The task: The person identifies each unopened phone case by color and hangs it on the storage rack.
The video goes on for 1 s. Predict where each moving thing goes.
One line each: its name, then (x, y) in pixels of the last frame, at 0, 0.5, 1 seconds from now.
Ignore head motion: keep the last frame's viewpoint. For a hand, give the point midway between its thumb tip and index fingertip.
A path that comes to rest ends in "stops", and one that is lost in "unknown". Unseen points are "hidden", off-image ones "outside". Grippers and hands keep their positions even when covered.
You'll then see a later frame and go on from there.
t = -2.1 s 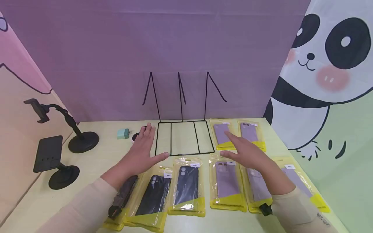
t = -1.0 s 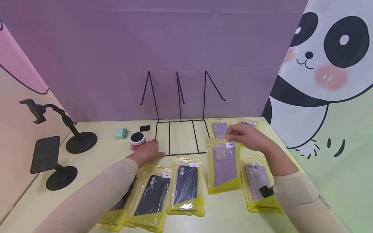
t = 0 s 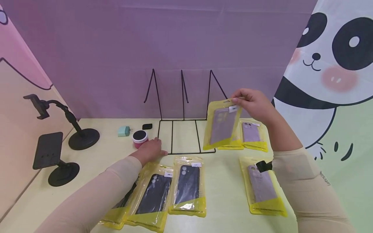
purple phone case in yellow pouch: (222, 125) (221, 116) (214, 100)
right hand: (224, 101) (222, 96) (215, 81)

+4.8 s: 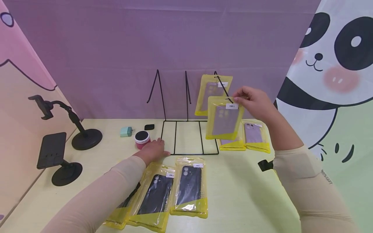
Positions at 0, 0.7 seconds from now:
purple phone case in yellow pouch: (224, 118) (218, 101)
right hand: (227, 99) (218, 84)

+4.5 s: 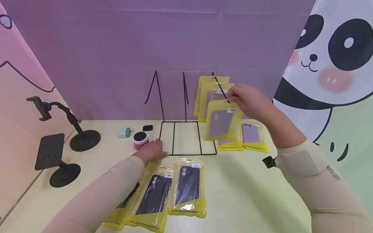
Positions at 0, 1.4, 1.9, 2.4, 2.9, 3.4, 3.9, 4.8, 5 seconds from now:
purple phone case in yellow pouch: (223, 121) (216, 111) (216, 111) (216, 111) (216, 111) (216, 111) (216, 111) (216, 111) hidden
purple phone case in yellow pouch: (252, 135) (252, 135) (255, 144) (256, 157) (258, 171) (247, 164) (236, 143) (220, 118) (217, 117)
right hand: (223, 100) (240, 113) (246, 151) unknown

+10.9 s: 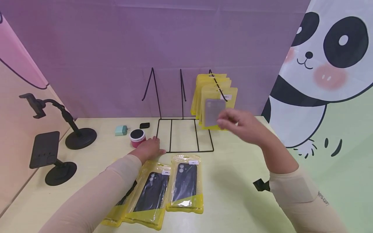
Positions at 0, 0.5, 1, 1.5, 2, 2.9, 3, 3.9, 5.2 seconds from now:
black phone case in yellow pouch: (185, 183) (185, 183) (185, 183) (185, 183) (185, 183) (172, 147) (166, 140) (155, 115) (161, 95)
left hand: (157, 145) (157, 145) (157, 145) (157, 145) (171, 154) (154, 125) (147, 119) (132, 95) (136, 79)
right hand: (212, 123) (205, 153) (203, 144) stops

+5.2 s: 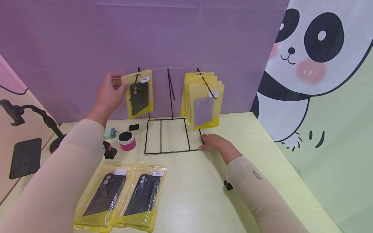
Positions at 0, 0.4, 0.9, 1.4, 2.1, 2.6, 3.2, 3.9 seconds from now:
black phone case in yellow pouch: (142, 197) (142, 197) (142, 197) (142, 198) (148, 156) (141, 129) (142, 114) (142, 102)
left hand: (121, 80) (121, 111) (138, 160) (140, 166) (130, 138) (117, 112) (124, 95) (126, 85)

